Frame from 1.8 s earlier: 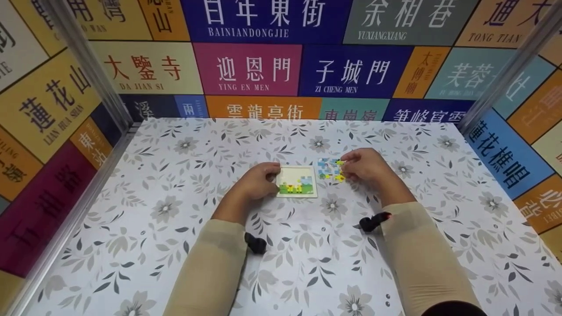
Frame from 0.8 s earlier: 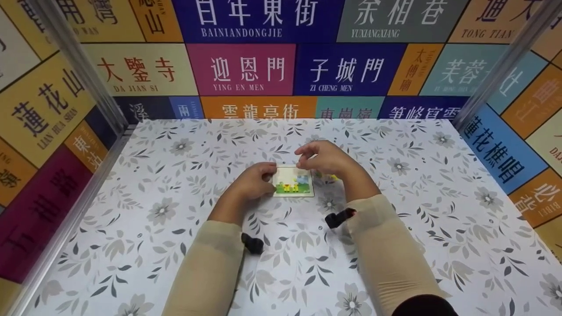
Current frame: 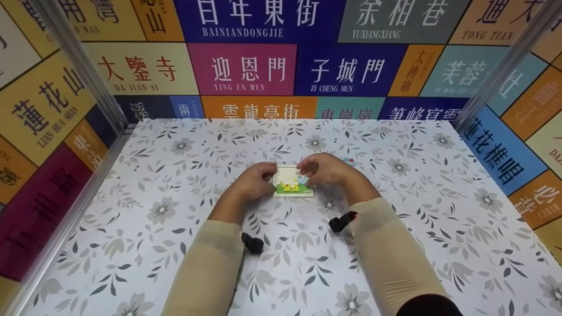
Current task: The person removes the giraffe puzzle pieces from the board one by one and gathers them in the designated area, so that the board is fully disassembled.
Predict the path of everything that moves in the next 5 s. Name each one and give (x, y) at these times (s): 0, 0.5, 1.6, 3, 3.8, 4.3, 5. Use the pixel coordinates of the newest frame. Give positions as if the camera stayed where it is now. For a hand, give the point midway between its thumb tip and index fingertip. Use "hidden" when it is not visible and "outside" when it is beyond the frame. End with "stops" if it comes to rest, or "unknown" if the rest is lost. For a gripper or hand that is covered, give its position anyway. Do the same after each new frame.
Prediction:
light blue puzzle piece: (303, 180) (303, 181) (303, 178) (347, 168) (353, 175) stops
right hand: (307, 173) (307, 177) (307, 174) (352, 154) (359, 160) (358, 157) (319, 158)

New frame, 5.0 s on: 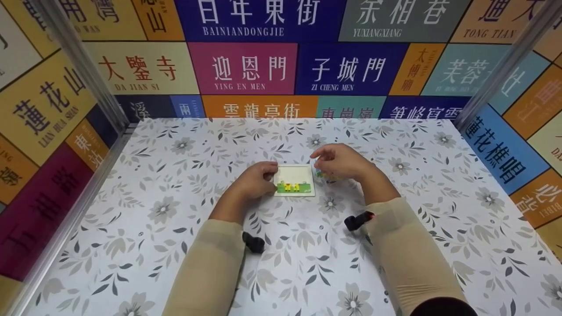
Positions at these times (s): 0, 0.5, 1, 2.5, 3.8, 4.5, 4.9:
green and yellow corner puzzle piece: (281, 187) (281, 187) (281, 187) (282, 186) (323, 185) stops
right hand: (319, 158) (293, 160) (290, 175) (291, 175) (330, 173) (326, 168) (309, 165)

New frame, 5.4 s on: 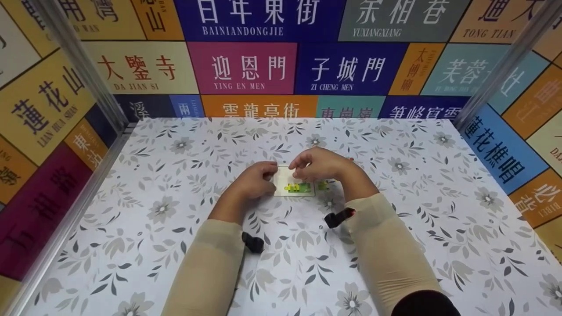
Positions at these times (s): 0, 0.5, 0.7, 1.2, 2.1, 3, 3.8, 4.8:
yellow giraffe legs puzzle piece: (292, 188) (292, 188) (291, 187) (291, 187) (292, 185) (332, 182) (338, 185) (338, 187)
right hand: (298, 168) (297, 179) (298, 183) (298, 185) (299, 177) (338, 168) (345, 172) (315, 166)

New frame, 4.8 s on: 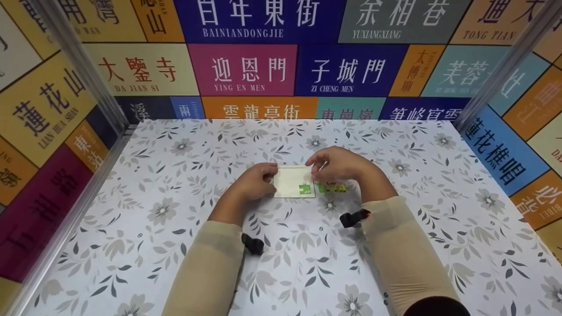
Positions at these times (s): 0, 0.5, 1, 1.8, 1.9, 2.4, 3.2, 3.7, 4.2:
green corner puzzle piece: (305, 189) (305, 189) (305, 189) (305, 189) (305, 189) (305, 187) (349, 181) (355, 187) (355, 188)
right hand: (316, 168) (312, 173) (310, 176) (311, 180) (311, 180) (312, 179) (354, 170) (362, 176) (363, 175)

